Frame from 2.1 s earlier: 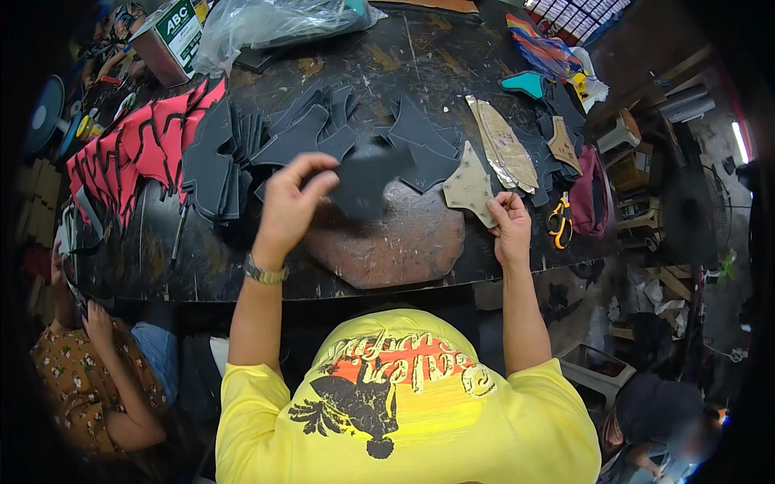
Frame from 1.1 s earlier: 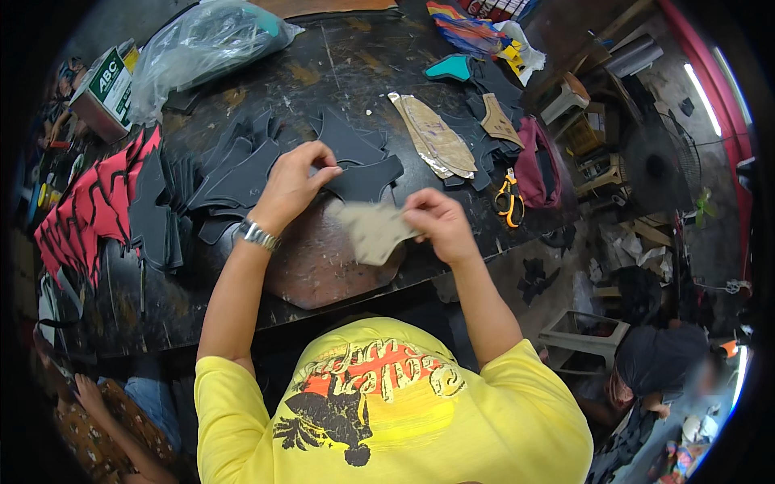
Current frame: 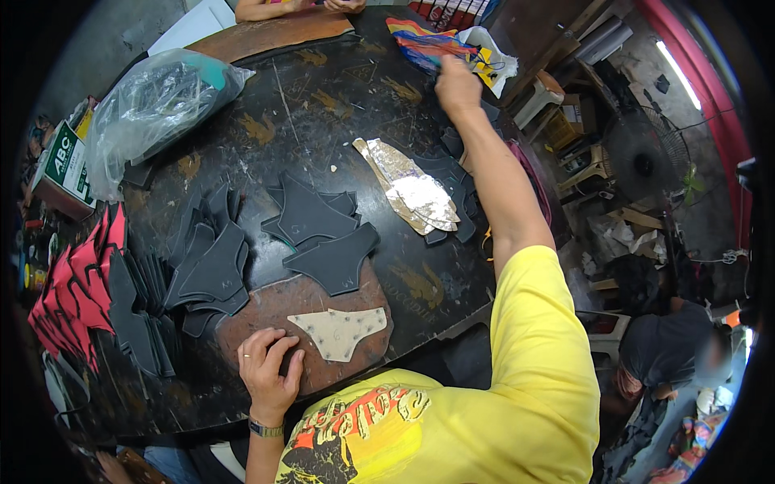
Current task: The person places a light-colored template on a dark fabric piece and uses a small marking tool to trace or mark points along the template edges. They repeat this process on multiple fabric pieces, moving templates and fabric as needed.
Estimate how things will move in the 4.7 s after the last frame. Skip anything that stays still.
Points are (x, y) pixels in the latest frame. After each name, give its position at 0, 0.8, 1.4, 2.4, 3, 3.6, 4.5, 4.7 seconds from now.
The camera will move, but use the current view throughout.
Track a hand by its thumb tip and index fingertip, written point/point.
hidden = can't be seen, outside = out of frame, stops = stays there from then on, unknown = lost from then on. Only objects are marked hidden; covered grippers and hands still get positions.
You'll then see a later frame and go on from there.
maroon zip pouch: (530, 173) (514, 190) (526, 202) (529, 184) (500, 133) (500, 157) (488, 141) (490, 139)
left hand: (298, 354)/(291, 342) (300, 347)/(292, 335) (293, 327)/(287, 311) (305, 336)/(301, 322) (304, 334)/(299, 322) (312, 336)/(306, 322) (446, 131)/(443, 124) (462, 105)/(462, 99)
right hand: (442, 73)/(443, 68) (501, 127)/(506, 127) (385, 289)/(385, 267) (538, 187)/(545, 183) (510, 147)/(522, 142) (376, 319)/(372, 286) (479, 88)/(485, 94) (478, 93)/(480, 91)

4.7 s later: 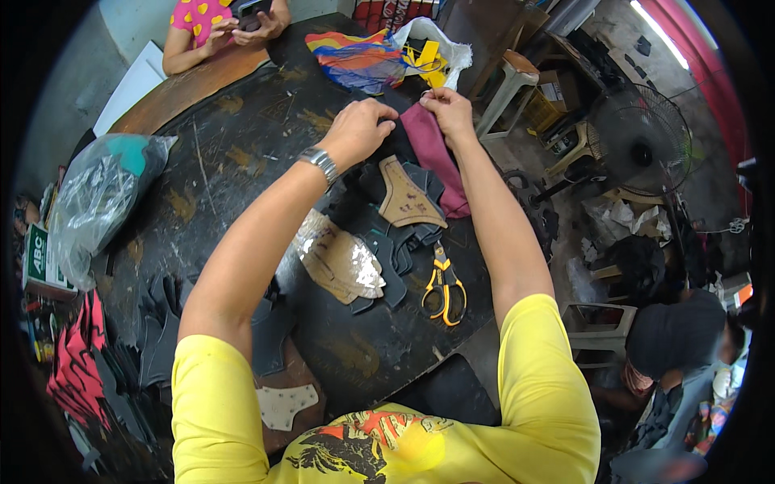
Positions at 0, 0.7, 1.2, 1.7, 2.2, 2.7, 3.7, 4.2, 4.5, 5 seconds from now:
beige perforated template: (283, 404) (283, 404) (283, 404) (278, 401) (289, 384) (293, 399) (273, 404) stops
dark fabric piece: (271, 338) (271, 338) (271, 338) (271, 338) (263, 335) (254, 378) (252, 387) stops
maroon zip pouch: (434, 157) (438, 164) (446, 167) stops
thin brown marking tool: hidden hidden (495, 241) (319, 358) (312, 356) (325, 371) (288, 379) stops
left hand: (391, 125)/(392, 116) (402, 108)/(411, 109) (376, 196)/(385, 173) (250, 410)/(244, 401) (238, 354)/(227, 337) (229, 381)/(225, 375) (278, 429)/(262, 414) stops
right hand: (418, 100)/(421, 96) (452, 183)/(470, 188) (493, 250)/(479, 240) (322, 377)/(312, 357) (324, 376)/(319, 363) (322, 379)/(312, 373) (295, 384)/(281, 374) stops

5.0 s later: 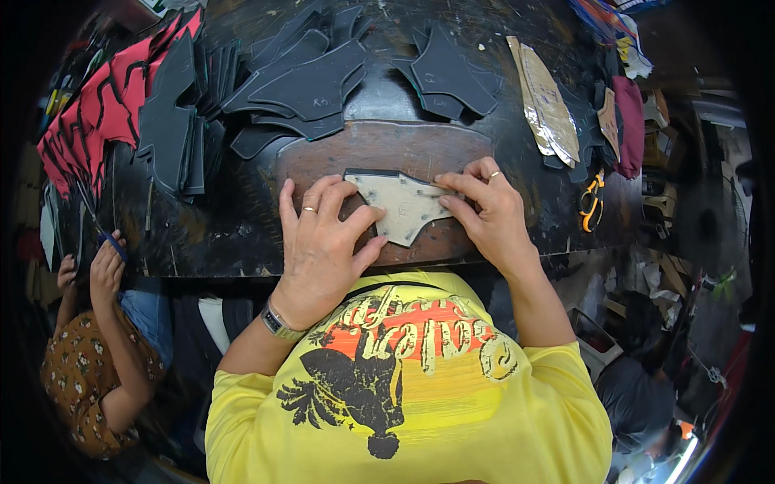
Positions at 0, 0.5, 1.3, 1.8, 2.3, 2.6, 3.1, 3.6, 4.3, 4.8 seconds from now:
thin brown marking tool: (446, 188) (454, 196) (535, 168) (501, 183) (498, 194) (503, 193) (439, 221) (479, 193) (450, 192) (420, 185)
left hand: (376, 241)/(375, 216) (372, 239)/(376, 211) (375, 237)/(399, 206) stops
right hand: (449, 199)/(445, 179) (455, 216)/(452, 189) (510, 175)/(496, 167) (480, 188)/(475, 180) (479, 195)/(475, 187) (477, 198)/(475, 192) (439, 221)/(432, 219) (457, 199)/(452, 194) (438, 193)/(434, 187) (422, 179)/(415, 176)

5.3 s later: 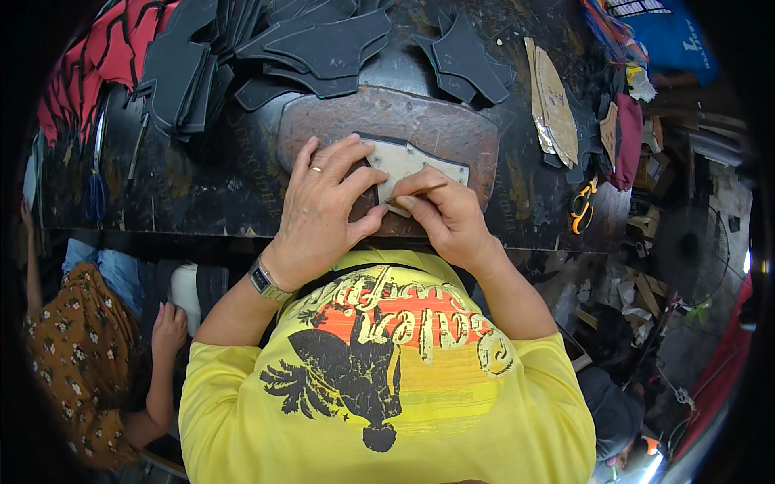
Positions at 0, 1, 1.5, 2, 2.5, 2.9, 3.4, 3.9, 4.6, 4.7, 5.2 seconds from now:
beige perforated template: (406, 171) (400, 180) (390, 181) (411, 174) (415, 169) (464, 131) (464, 127) (448, 150) (376, 172) (373, 171) (393, 177)
dark fabric piece: (400, 142) (400, 142) (400, 142) (400, 142) (389, 187) (331, 51) stops
dark fabric piece: (469, 58) (469, 58) (469, 58) (469, 58) (469, 58) (469, 58) (468, 63) (482, 65) (373, 142) (367, 136) (375, 138)
thin brown marking tool: (420, 192) (422, 131) (398, 143) (451, 154) (460, 166) hidden hidden hidden hidden hidden (432, 164)
left hand: (375, 208)/(380, 175) (376, 210)/(375, 185) (375, 209)/(371, 184) (376, 203)/(380, 168) (376, 183)/(400, 133) (303, 71)/(311, 33) (455, 39)/(445, 12) (439, 17)/(433, 11) (330, 158)/(336, 137) (328, 153)/(335, 135) (356, 195)/(367, 168)
right hand: (404, 196)/(399, 194) (395, 141)/(390, 136) (382, 149)/(376, 140) (444, 169)/(445, 143) (451, 180)/(463, 163) (500, 148)/(501, 148) (489, 148)/(499, 141) (487, 173)/(495, 162) (414, 173)/(412, 156) (410, 174)/(407, 154) (427, 178)/(426, 157)

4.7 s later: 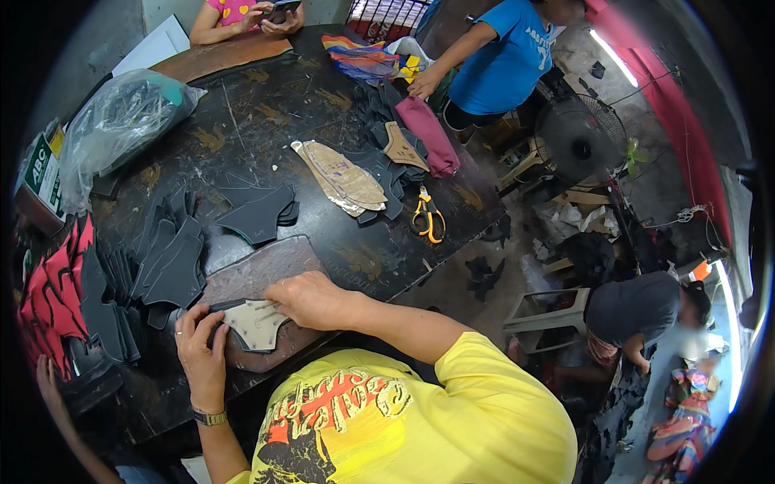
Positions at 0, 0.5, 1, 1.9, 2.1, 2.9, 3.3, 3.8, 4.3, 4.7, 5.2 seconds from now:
beige perforated template: (257, 323) (268, 319) (267, 319) (271, 315) stops
thin brown marking tool: hidden (286, 293) (290, 291) (297, 288) (294, 289) (292, 287) (291, 289) (289, 290) (289, 290) (290, 286) (292, 276)
left hand: (223, 330)/(218, 316) (256, 346)/(248, 325) (259, 350)/(247, 325) (264, 345)/(241, 314) (259, 342)/(233, 307) (280, 359)/(262, 323) (286, 363)/(268, 324) (286, 361)/(272, 326) stops
right hand: (282, 308)/(272, 296) (290, 304)/(280, 291) (291, 304)/(284, 293) (291, 296)/(290, 284) (291, 296)/(291, 286) (289, 296)/(289, 287) (287, 294)/(287, 287) (287, 296)/(287, 287) (287, 295)/(287, 286) (285, 294)/(285, 284) (296, 288)/(295, 281)

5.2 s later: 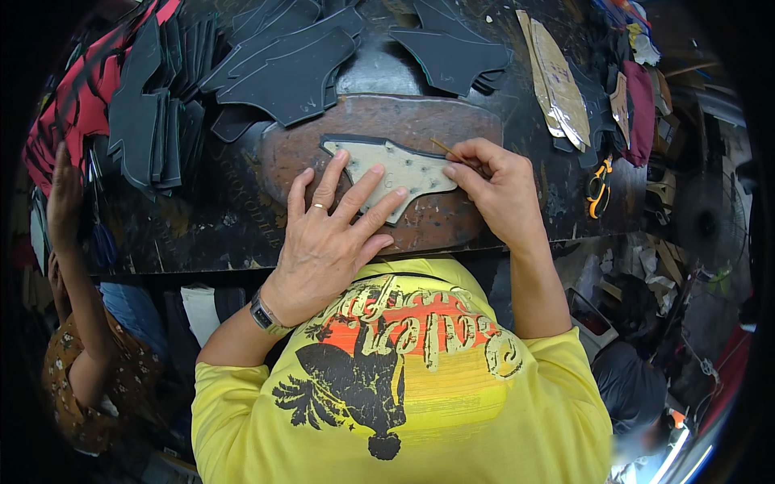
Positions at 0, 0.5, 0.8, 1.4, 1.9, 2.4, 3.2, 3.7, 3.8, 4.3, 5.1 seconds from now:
thin brown marking tool: (449, 150) (449, 146) (490, 138) (494, 162) (508, 150) (508, 159) (456, 199) (465, 189) (474, 172) (462, 186) (483, 162)
left hand: (382, 242)/(401, 195) (394, 245)/(414, 192) (403, 245)/(417, 186) (401, 244)/(416, 187) (400, 236)/(415, 186) (371, 205)/(390, 162) (368, 210)/(379, 167) (370, 211)/(379, 167) stops
right hand: (447, 167)/(449, 158) (444, 166)/(448, 156) (486, 147)/(479, 144) (474, 164)/(473, 155) (480, 155)/(472, 147) (488, 160)/(484, 153) (443, 188)/(442, 183) (457, 178)/(452, 171) (460, 176)/(455, 168) (446, 186)/(438, 180) (462, 166)/(458, 158)

